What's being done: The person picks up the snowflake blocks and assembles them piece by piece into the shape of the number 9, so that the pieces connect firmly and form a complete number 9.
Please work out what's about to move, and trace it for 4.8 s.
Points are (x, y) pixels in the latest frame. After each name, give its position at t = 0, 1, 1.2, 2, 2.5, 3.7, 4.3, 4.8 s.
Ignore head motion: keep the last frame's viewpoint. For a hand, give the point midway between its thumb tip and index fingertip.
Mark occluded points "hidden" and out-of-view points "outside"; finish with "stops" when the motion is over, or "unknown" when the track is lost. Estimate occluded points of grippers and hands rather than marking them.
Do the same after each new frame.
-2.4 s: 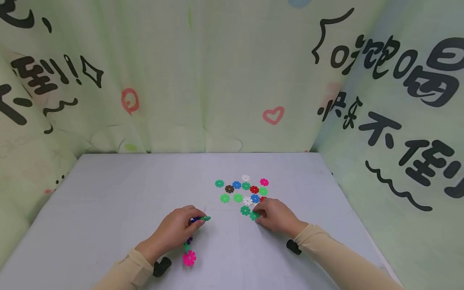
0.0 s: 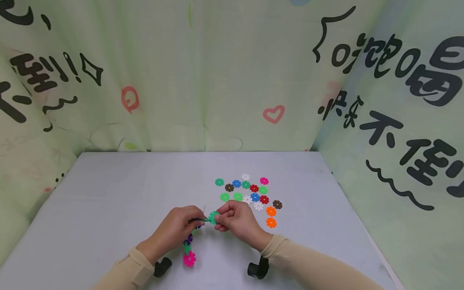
orange snowflake block: (271, 222) (271, 222) (271, 222) (270, 222) (272, 222) (250, 224) (215, 217) (215, 215)
right hand: (222, 215) (219, 214) (221, 215) (274, 220) (277, 221) (258, 222) (226, 218) (226, 218)

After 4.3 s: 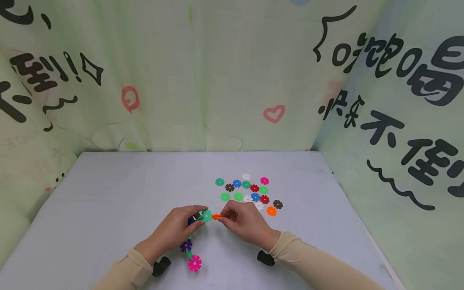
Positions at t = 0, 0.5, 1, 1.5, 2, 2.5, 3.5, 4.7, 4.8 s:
green snowflake block: (207, 216) (207, 215) (207, 215) (207, 214) (202, 219) (198, 221) stops
orange snowflake block: (216, 217) (216, 215) (216, 215) (215, 215) (211, 217) (206, 218) stops
orange snowflake block: (272, 211) (272, 211) (272, 211) (272, 211) (272, 211) (270, 209) (268, 212) (216, 218) (215, 219)
right hand: (227, 217) (227, 217) (226, 219) (224, 217) (227, 218) (271, 209) (273, 211) (224, 215) (224, 216)

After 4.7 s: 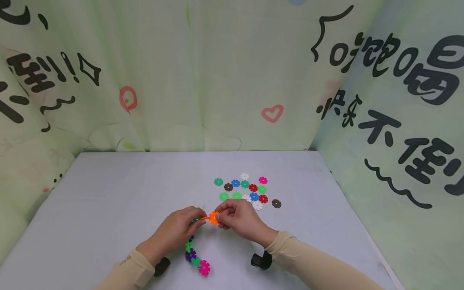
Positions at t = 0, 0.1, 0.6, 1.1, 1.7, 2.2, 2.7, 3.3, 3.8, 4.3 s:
multicolored snowflake block chain: (189, 246) (188, 246) (187, 246) (181, 250) (178, 246) (181, 246) (182, 246) (182, 243) stops
orange snowflake block: (214, 217) (214, 219) (214, 219) (210, 219) (205, 217) (204, 215) stops
green snowflake block: (244, 208) (244, 208) (244, 208) (244, 208) (244, 208) (243, 208) (243, 209) (223, 215) (214, 215) (214, 215)
right hand: (223, 215) (222, 216) (222, 215) (221, 216) (259, 206) (250, 207) (250, 208) (233, 215) (223, 216) (223, 216)

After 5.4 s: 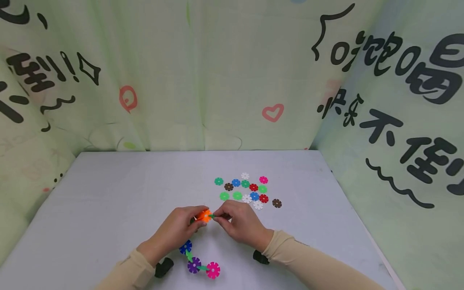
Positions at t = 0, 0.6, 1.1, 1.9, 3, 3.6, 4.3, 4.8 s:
orange snowflake block: (205, 216) (202, 219) (198, 220) (196, 220) stops
green snowflake block: (212, 216) (211, 217) (208, 217) (206, 216) (204, 215) (207, 220) (202, 220) (202, 219)
white snowflake block: (246, 198) (246, 198) (247, 198) (247, 199) (213, 216) (213, 218) stops
right hand: (221, 218) (221, 218) (247, 208) (253, 199) (222, 213) (221, 215) (249, 210) (265, 204)

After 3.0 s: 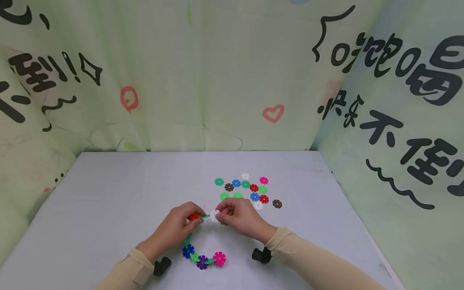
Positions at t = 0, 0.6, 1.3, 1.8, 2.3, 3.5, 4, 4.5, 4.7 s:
white snowflake block: (259, 206) (259, 206) (258, 206) (257, 205) (259, 205) (217, 214) stops
right hand: (222, 214) (222, 215) (249, 211) (265, 205) (266, 206) (227, 217) stops

